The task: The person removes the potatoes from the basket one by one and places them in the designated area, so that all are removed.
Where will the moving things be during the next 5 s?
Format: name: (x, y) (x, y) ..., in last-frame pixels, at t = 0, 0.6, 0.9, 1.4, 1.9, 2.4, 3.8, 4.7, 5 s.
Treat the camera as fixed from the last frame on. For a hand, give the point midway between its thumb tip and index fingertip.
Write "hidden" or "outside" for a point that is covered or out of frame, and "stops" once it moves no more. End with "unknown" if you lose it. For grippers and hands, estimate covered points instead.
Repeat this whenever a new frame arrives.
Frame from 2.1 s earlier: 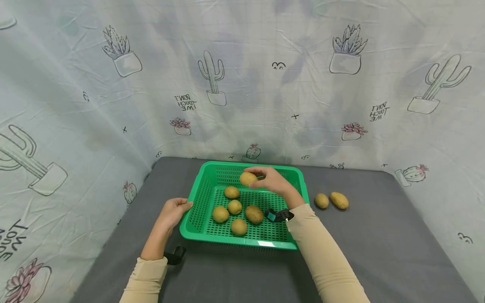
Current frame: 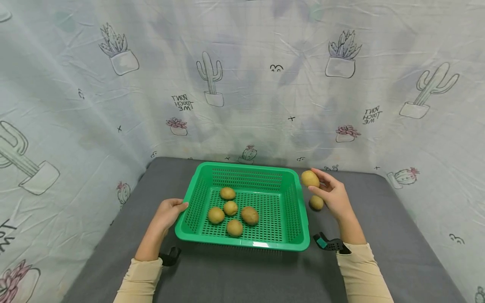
yellow potato: (310, 178) (337, 185) (347, 189) (352, 199) stops
right hand: (309, 178) (337, 184) (347, 189) (353, 198) (352, 200) (352, 201) (354, 185) (302, 169) (286, 167)

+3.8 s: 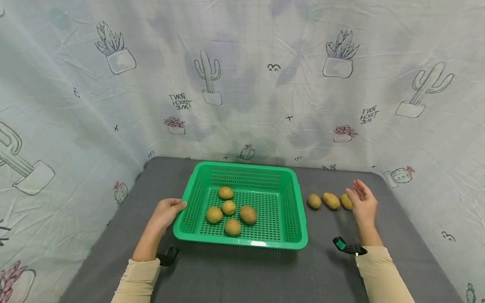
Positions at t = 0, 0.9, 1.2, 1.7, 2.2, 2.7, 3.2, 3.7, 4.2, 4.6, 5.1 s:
right hand: (352, 185) (300, 169) (284, 166) (264, 163) (245, 175) (244, 196) (244, 210) (243, 212) stops

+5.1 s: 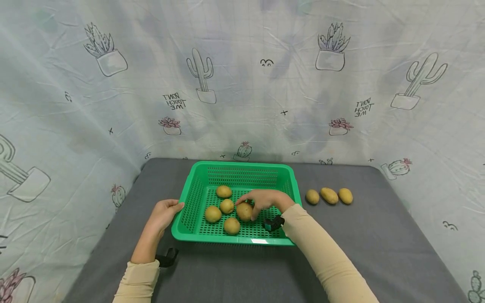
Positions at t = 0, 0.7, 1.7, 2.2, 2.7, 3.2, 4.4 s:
large brownish potato: (244, 211) (245, 191) (267, 175) (291, 176) (323, 177) (347, 182) (365, 198)
right hand: (240, 213) (240, 193) (263, 176) (288, 178) (321, 178) (344, 181) (362, 196)

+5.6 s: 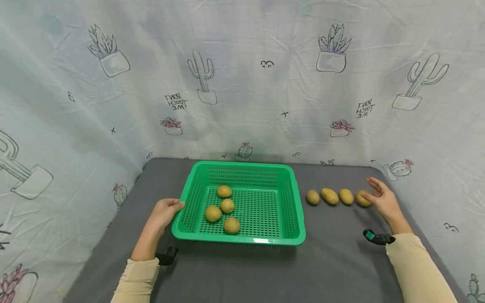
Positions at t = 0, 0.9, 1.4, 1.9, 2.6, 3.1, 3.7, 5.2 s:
right hand: (366, 185) (323, 177) (292, 170) (259, 167) (229, 164) (224, 179) (220, 187) (220, 185)

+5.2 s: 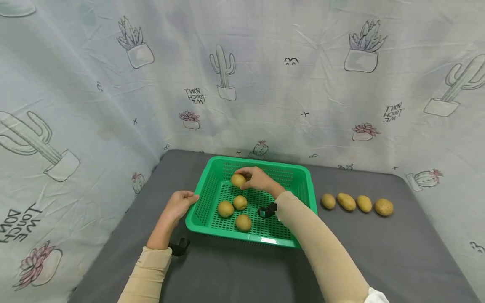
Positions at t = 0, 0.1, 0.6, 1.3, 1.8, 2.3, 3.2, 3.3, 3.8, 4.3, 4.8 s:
oval yellow potato: (239, 181) (240, 179) (249, 171) (280, 171) (311, 171) (334, 188) (333, 221) stops
right hand: (234, 182) (236, 180) (246, 172) (277, 171) (310, 172) (334, 189) (331, 221) (331, 223) (332, 224) (340, 214) (335, 198)

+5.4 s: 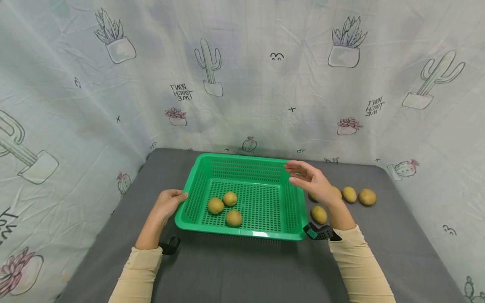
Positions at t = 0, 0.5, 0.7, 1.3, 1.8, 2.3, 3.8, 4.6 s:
small round yellow potato: (230, 199) (230, 199) (230, 199) (230, 199) (230, 199) (230, 199) (234, 178) (265, 167)
right hand: (287, 172) (251, 165) (239, 166) (228, 183) (226, 194) (225, 200) (228, 179) (262, 167)

